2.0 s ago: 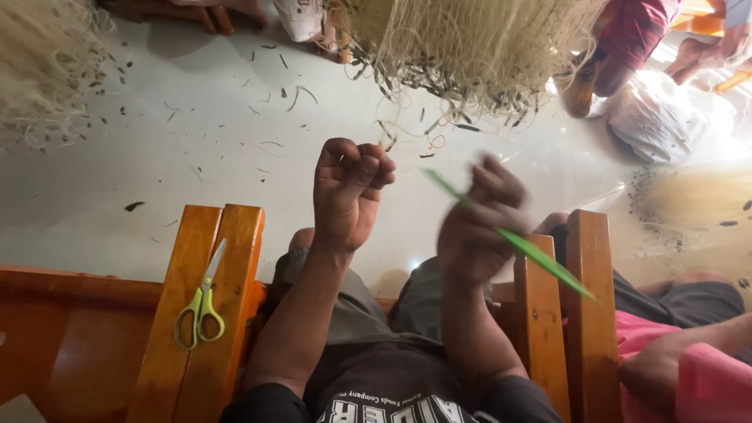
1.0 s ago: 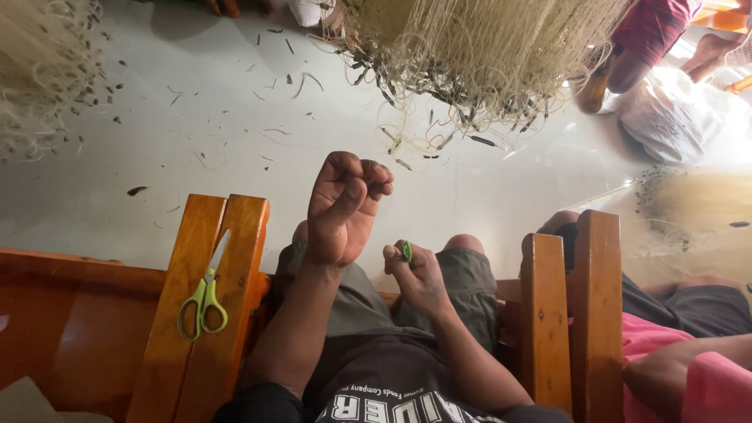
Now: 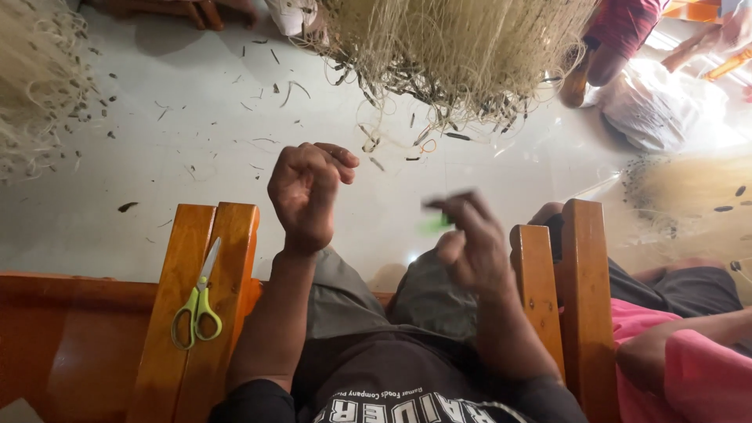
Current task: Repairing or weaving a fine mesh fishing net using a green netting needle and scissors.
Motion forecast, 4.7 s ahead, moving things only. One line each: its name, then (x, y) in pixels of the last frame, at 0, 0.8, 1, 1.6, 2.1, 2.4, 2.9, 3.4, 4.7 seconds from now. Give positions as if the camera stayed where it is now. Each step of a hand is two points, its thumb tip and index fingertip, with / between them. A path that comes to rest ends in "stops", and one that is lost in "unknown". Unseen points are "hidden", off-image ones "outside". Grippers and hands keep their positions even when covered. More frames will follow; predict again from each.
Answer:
green netting needle: (442, 222) (453, 219) (436, 154) (379, 178) (617, 218) (560, 193) (387, 251) (393, 196) (455, 115)
left hand: (340, 168)/(332, 179) (362, 159)/(345, 170) (348, 141)/(338, 155) (375, 146)/(366, 154) (361, 148)/(348, 154) (355, 143)/(337, 146) (375, 143)/(376, 132) (316, 150)/(326, 156) (388, 177)/(383, 161)
right hand: (443, 236)/(425, 208) (464, 219)/(424, 181) (437, 150)/(443, 129) (380, 166)/(385, 147) (642, 241)/(650, 205) (566, 220)/(537, 191) (369, 256)/(356, 250) (408, 206)/(385, 198) (431, 125)/(436, 106)

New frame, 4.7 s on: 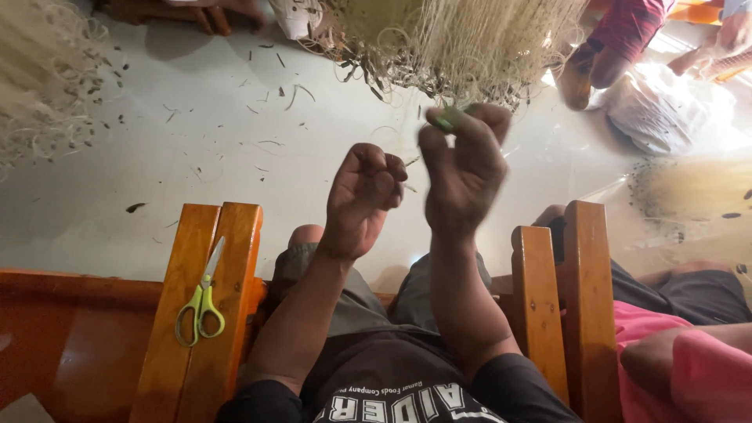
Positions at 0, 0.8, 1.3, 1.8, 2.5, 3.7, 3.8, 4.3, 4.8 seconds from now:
green netting needle: (449, 116) (544, 316) (423, 185) (451, 201) (421, 215) (430, 287) (422, 247) (416, 153) (628, 255)
pale fine-mesh fishing net with dark weights: (452, 49) (457, 61) (459, 59) (460, 53) (445, 59) (450, 69) (450, 68) (459, 53) (459, 48)
left hand: (385, 178)/(381, 162) (392, 182)/(374, 169) (369, 178)/(351, 168) (373, 165)/(355, 162) (347, 174)/(337, 164) (380, 192)/(342, 183) (376, 185)/(343, 177) (373, 158)/(362, 163) (382, 130)/(369, 137)
right hand: (426, 125)/(431, 107) (526, 315)/(539, 300) (428, 198)/(420, 185) (435, 199)/(428, 192) (401, 217)/(392, 233) (411, 300)/(407, 284) (437, 259)/(407, 232) (402, 165)/(419, 126) (666, 280)/(649, 256)

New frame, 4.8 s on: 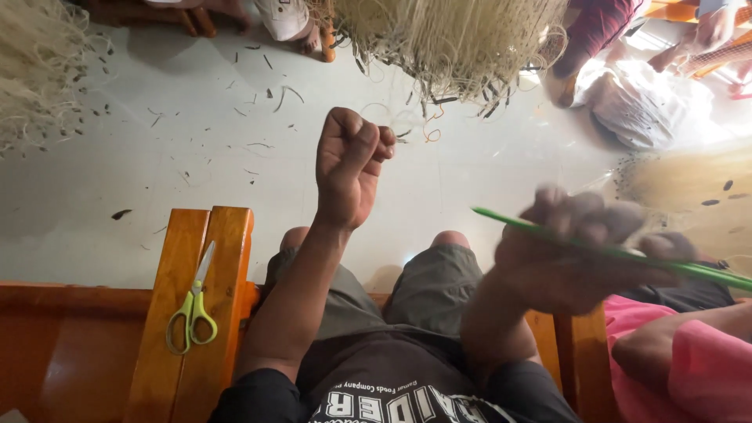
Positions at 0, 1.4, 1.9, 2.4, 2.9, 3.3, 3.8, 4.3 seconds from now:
green netting needle: (617, 250) (394, 280) (401, 284) hidden hidden hidden (442, 288) (502, 231)
scissors with lime-green handles: (194, 297) (192, 297) (204, 282) (429, 252) (460, 245) (456, 289) (444, 272) (524, 215)
pale fine-mesh fishing net with dark weights: (447, 47) (441, 54) (441, 54) (441, 54) (441, 54) (457, 42) (438, 48) (421, 62)
left hand: (371, 131)/(358, 137) (213, 288)/(170, 279) (213, 281)/(200, 279) (425, 258)/(428, 238) (453, 261)/(466, 239) (412, 133)/(427, 132) (474, 148)/(485, 126) (386, 132)/(414, 142)
right hand: (654, 274)/(637, 251) (394, 286)/(380, 273) (394, 283)/(385, 281) (405, 280)/(404, 266) (409, 287)/(436, 240) (398, 314)/(409, 269) (415, 301)/(419, 259) (469, 223)/(490, 199)

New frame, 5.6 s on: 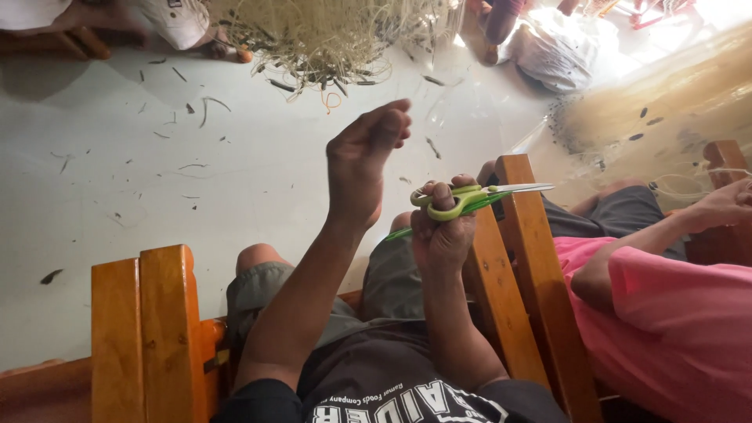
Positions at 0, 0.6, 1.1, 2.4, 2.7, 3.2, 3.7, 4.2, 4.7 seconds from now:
green netting needle: (452, 213) (433, 214) (422, 215) (395, 224) (396, 220) (396, 217) (406, 223) (371, 253) (374, 261)
scissors with lime-green handles: (479, 195) (460, 191) (443, 192) (359, 196) (362, 192) (363, 189) (369, 202) (347, 231) (351, 237)
pale fine-mesh fishing net with dark weights: (341, 41) (319, 52) (321, 64) (330, 55) (332, 54) (335, 60) (340, 76) (330, 76) (330, 69)
left hand: (399, 116)/(404, 101) (301, 145)/(315, 151) (351, 155)/(313, 164) (286, 175)/(267, 196) (288, 172)/(270, 193) (289, 173)/(272, 192) (273, 172)/(252, 186) (258, 189)/(235, 197) (324, 208)/(246, 202)
right hand: (441, 187)/(455, 177) (420, 190)/(436, 177) (402, 191)/(417, 179) (372, 225)/(364, 175) (384, 221)/(365, 174) (388, 216)/(367, 173) (360, 242)/(357, 193) (331, 274)/(327, 231) (331, 281)/(330, 238)

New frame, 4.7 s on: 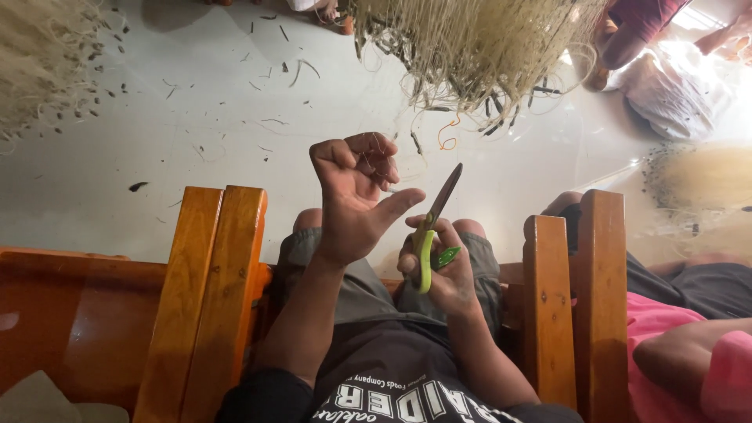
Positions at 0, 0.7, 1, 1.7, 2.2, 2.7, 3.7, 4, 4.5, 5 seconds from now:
green netting needle: (445, 257) (437, 265) (446, 267) (457, 269) (441, 272) (448, 267) (456, 265) (471, 239) (464, 210) (472, 214)
scissors with lime-green handles: (429, 228) (417, 244) (413, 242) (438, 238) (413, 246) (413, 242) (423, 241) (483, 204) (486, 179) (500, 188)
pale fine-mesh fishing net with dark weights: (476, 56) (480, 50) (485, 50) (472, 31) (466, 50) (470, 52) (477, 49) (466, 53) (472, 65) (475, 65)
left hand: (424, 192)/(355, 166) (393, 166)/(368, 165) (391, 170)/(368, 174) (412, 167)/(362, 170) (393, 172)/(369, 175) (390, 179)/(371, 183) (395, 174)/(375, 180) (394, 187)/(367, 154) (402, 188)/(377, 128) (379, 176)/(380, 169)
right hand: (399, 264)/(408, 223) (403, 291)/(391, 245) (405, 283)/(392, 245) (421, 285)/(409, 239) (403, 291)/(389, 251) (408, 281)/(393, 243) (410, 276)/(404, 235) (442, 230)/(456, 196) (433, 194)/(457, 172) (448, 192)/(475, 174)

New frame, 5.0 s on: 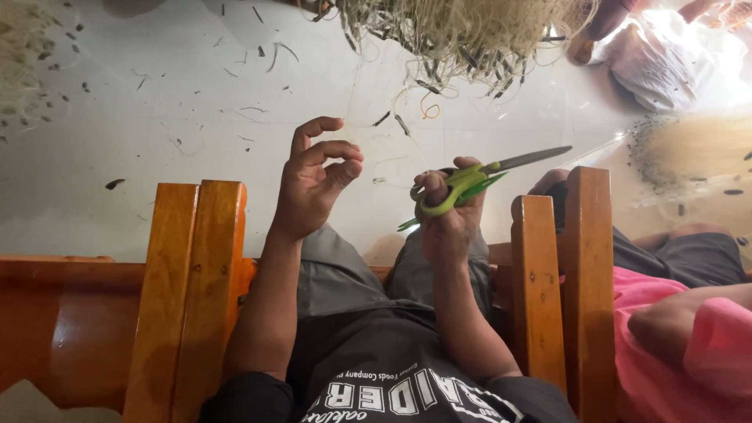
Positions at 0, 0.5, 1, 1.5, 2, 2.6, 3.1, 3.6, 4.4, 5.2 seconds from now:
green netting needle: (456, 200) (430, 197) (518, 226) (513, 223) (509, 225) (529, 213) (498, 214) (499, 212) (506, 207) (507, 210)
scissors with lime-green handles: (484, 172) (453, 165) (555, 204) (547, 201) (535, 200) (565, 184) (520, 190) (527, 188) stops
pale fine-mesh fishing net with dark weights: (452, 42) (458, 39) (465, 40) (458, 46) (457, 55) (444, 51) (434, 50) (429, 44) (436, 51) (424, 60)
left hand: (358, 165)/(359, 157) (349, 177)/(353, 176) (438, 185)/(490, 171) (416, 196)/(416, 186) (424, 173)/(424, 174) (455, 221)/(453, 213) (426, 199)/(428, 198) (412, 188)/(420, 189) (459, 242)/(468, 153) (427, 193)/(433, 189)
right hand: (431, 178)/(458, 159) (388, 179)/(417, 158) (491, 198)/(523, 189) (486, 198)/(516, 187) (471, 209)/(499, 189) (505, 188)/(531, 169) (458, 199)/(484, 181) (464, 193)/(491, 175) stops

